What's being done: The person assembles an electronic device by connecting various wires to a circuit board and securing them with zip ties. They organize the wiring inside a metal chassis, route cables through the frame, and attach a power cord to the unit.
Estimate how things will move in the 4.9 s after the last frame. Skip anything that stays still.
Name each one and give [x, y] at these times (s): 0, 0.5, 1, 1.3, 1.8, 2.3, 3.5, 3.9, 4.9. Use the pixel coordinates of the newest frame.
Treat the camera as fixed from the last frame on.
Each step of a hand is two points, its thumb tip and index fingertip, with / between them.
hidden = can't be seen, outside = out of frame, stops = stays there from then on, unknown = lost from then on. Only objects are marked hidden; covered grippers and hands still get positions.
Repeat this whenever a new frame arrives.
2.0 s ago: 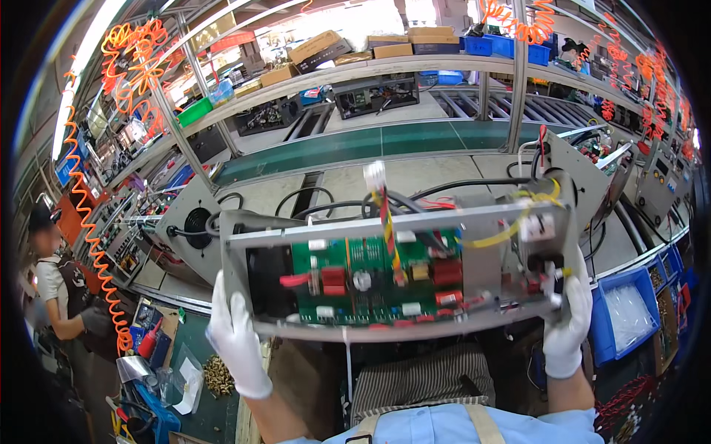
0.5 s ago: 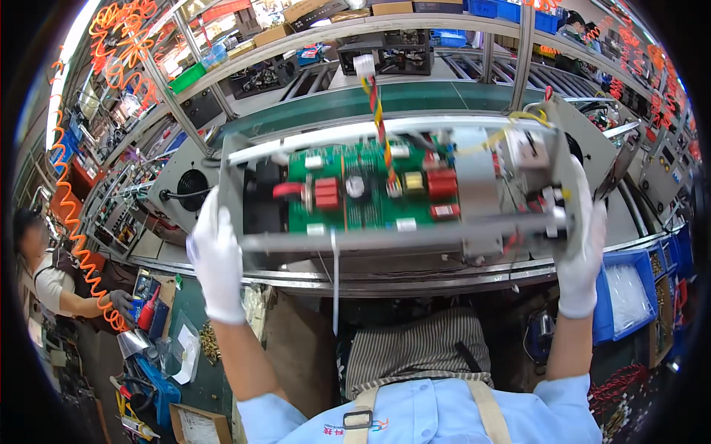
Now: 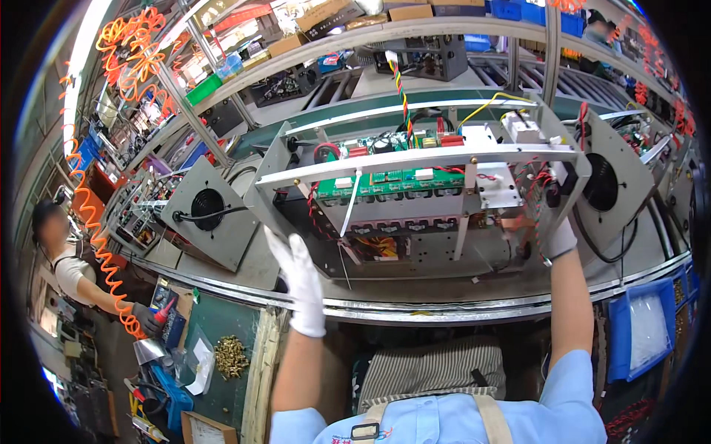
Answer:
open metal chassis with green circuit board: [417, 194] [427, 177] [435, 189] [458, 184] [471, 178] [390, 148] [402, 211] [402, 203] [426, 217]
black power cord: hidden hidden hidden hidden hidden [430, 271] [430, 271] [430, 271] [430, 219]
left hand: [294, 232]/[266, 223] [323, 149]/[306, 155] [399, 262]/[380, 248] [393, 253]/[396, 243] [385, 269]/[381, 245] [377, 215]/[339, 172] [226, 240]/[218, 220] [282, 287]/[283, 286] [273, 245]/[290, 221]
right hand: [542, 176]/[530, 168] [532, 190]/[521, 180] [505, 270]/[509, 252] [513, 308]/[531, 280] [463, 304]/[469, 293] [503, 119]/[511, 106] [580, 179]/[580, 160] [584, 144]/[575, 148] [590, 229]/[591, 209]

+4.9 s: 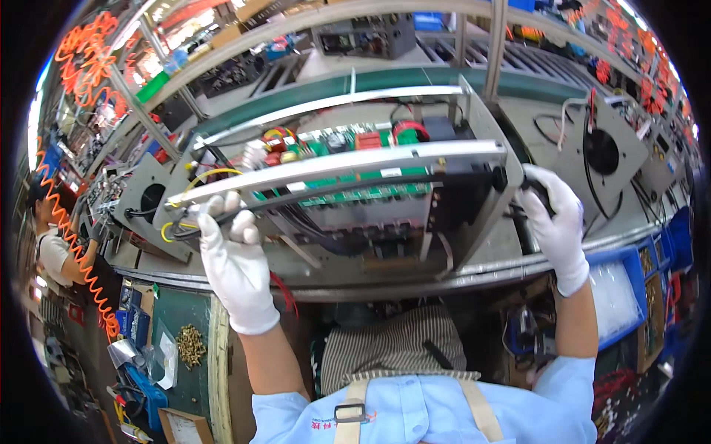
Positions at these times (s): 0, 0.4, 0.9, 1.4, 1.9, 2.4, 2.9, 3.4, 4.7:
open metal chassis with green circuit board: [355, 189] [339, 191] [339, 191] [339, 191] [339, 197] [328, 188] [370, 163] [340, 174] [310, 197]
black power cord: [344, 186] [337, 209] stops
looped thick black cables: [333, 242] [333, 242] [294, 263] [306, 265] [268, 252] [292, 268] stops
left hand: [198, 220]/[215, 198] [337, 257]/[326, 238] [302, 261]/[299, 256] [294, 266]/[286, 246] [254, 151]/[240, 152] [233, 169]/[232, 181] [245, 184]/[229, 183] [227, 172]/[218, 179] [262, 263]/[246, 250]
right hand: [527, 192]/[528, 172] [388, 275]/[387, 243] [319, 274]/[321, 254] [339, 274]/[337, 257] [297, 268]/[300, 251] [468, 270]/[487, 225] [461, 237]/[469, 206] [444, 231]/[476, 182] [327, 293]/[321, 266]

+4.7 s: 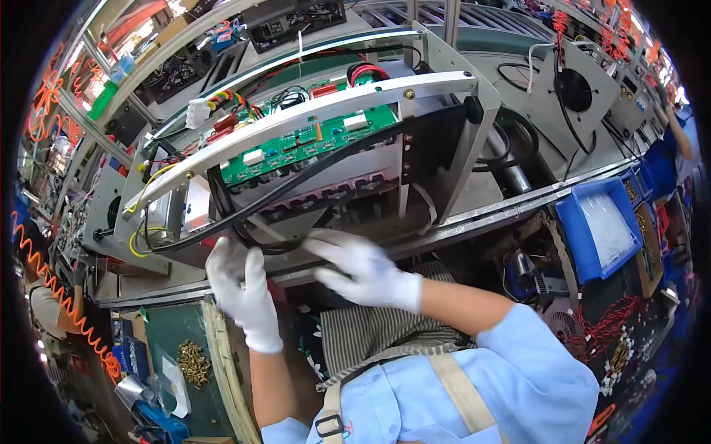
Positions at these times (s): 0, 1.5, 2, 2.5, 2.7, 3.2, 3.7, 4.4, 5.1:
red wire with white sleeve: hidden [327, 359] [308, 320] [341, 221] [328, 223] [288, 150] [281, 150] [302, 142] [231, 33]
left hand: [247, 253]/[227, 242] [289, 361]/[286, 338] [285, 343]/[289, 317] [276, 228]/[264, 193] [263, 235]/[250, 204] [256, 119]/[247, 123] [273, 156]/[273, 136] [282, 124]/[282, 107] outside
right hand: [324, 270]/[312, 241] [393, 372]/[394, 351] [322, 340]/[296, 344] [352, 236]/[357, 256] [336, 225]/[346, 227] [297, 160]/[310, 168] [294, 160]/[309, 159] [310, 175]/[300, 187] [393, 99]/[389, 54]

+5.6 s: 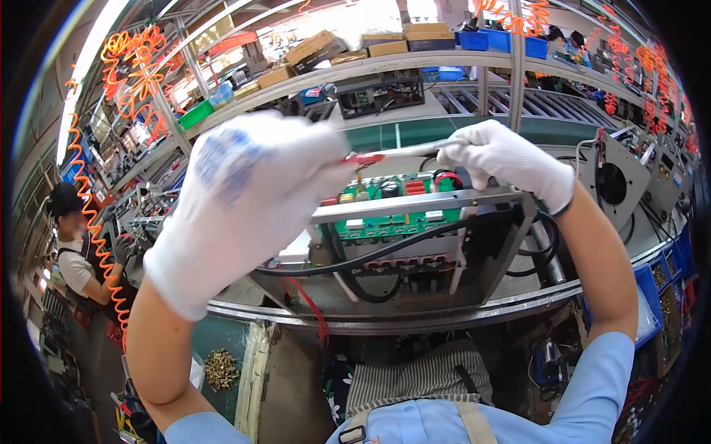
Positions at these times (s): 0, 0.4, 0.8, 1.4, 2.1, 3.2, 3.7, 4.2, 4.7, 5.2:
black power cord: [389, 249] [389, 249] [389, 249] [389, 249] [387, 223] [332, 239] [358, 216] [374, 217] [398, 208] [416, 201]
red wire with white sleeve: [405, 151] [351, 184] [347, 194] [363, 195] hidden [346, 188] stops
left hand: [326, 171]/[317, 157] [268, 206]/[266, 199] [271, 207]/[273, 202] [323, 212]/[326, 184] [353, 260]/[361, 191] [252, 252]/[252, 214] [287, 244]/[298, 222] [295, 236]/[305, 210] [362, 222]/[382, 216] [357, 205]/[371, 192]
right hand: [450, 154]/[446, 166] [431, 185]/[429, 188] [429, 217]/[413, 189] [430, 214]/[428, 213] [444, 225]/[409, 196] [435, 223]/[412, 201] [426, 217]/[411, 204] [425, 220]/[408, 207] [412, 230]/[391, 209] [621, 266]/[621, 263]

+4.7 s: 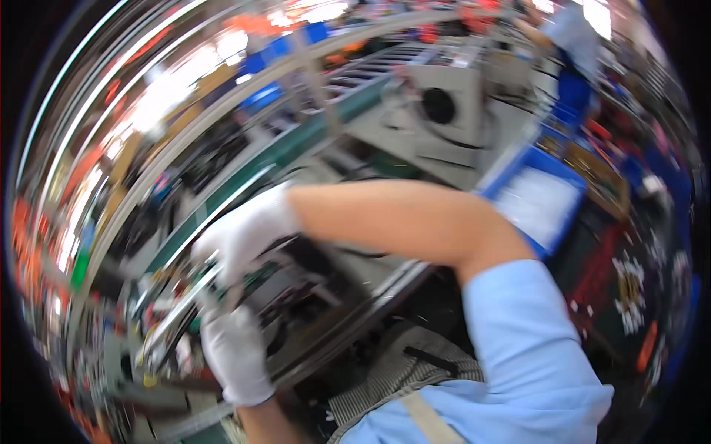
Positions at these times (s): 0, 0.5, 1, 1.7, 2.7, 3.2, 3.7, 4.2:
black power cord: [232, 265] [249, 247] [244, 251] [228, 274] [220, 286] stops
white zip tie: hidden hidden hidden [230, 148] [253, 250] [258, 251] [251, 251] [253, 240]
left hand: [207, 296]/[218, 282] [200, 282]/[206, 264] [199, 274]/[214, 268] [214, 268]/[228, 261] [274, 261]/[273, 259] [269, 259]/[263, 260] [265, 280]/[261, 280] [251, 255]/[260, 256]
right hand: [240, 283]/[223, 272] [503, 174]/[503, 170] [521, 193]/[520, 191] [285, 122]/[262, 108] [247, 248]/[247, 243] [238, 231]/[245, 231] [239, 233]/[245, 232] [243, 229]/[247, 230]

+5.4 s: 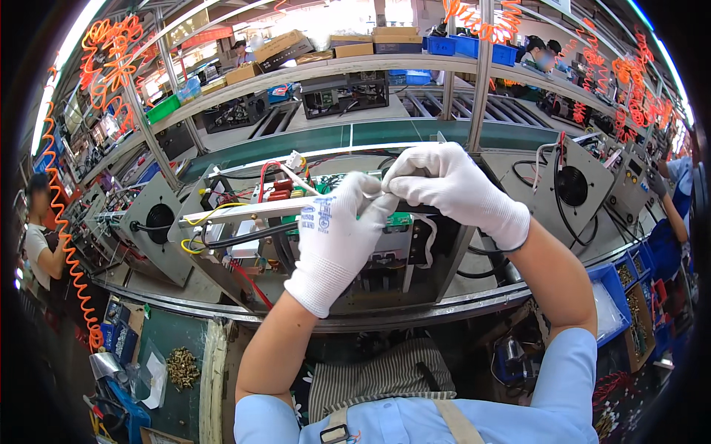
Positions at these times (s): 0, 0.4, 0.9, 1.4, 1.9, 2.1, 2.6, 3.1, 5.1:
black power cord: [289, 228] [289, 228] [289, 228] [356, 205] [355, 206] [361, 205] [381, 202] [380, 203] [331, 207]
white zip tie: [386, 191] [394, 195] [394, 203] [387, 225] [384, 209] [381, 225] stops
left hand: [386, 198]/[377, 192] [383, 215]/[388, 192] [377, 217]/[384, 214] [346, 213]/[347, 177] [366, 216]/[363, 184] [367, 213]/[364, 180] [353, 208]/[355, 178] [352, 210]/[356, 177] [303, 349]/[317, 341]
right hand: [394, 187]/[386, 190] [413, 218]/[391, 165] [403, 195]/[404, 181] [394, 221]/[369, 185] [388, 235]/[384, 241] [417, 215]/[400, 241] [561, 241]/[562, 235] [569, 292]/[571, 289] [339, 337]/[332, 327]

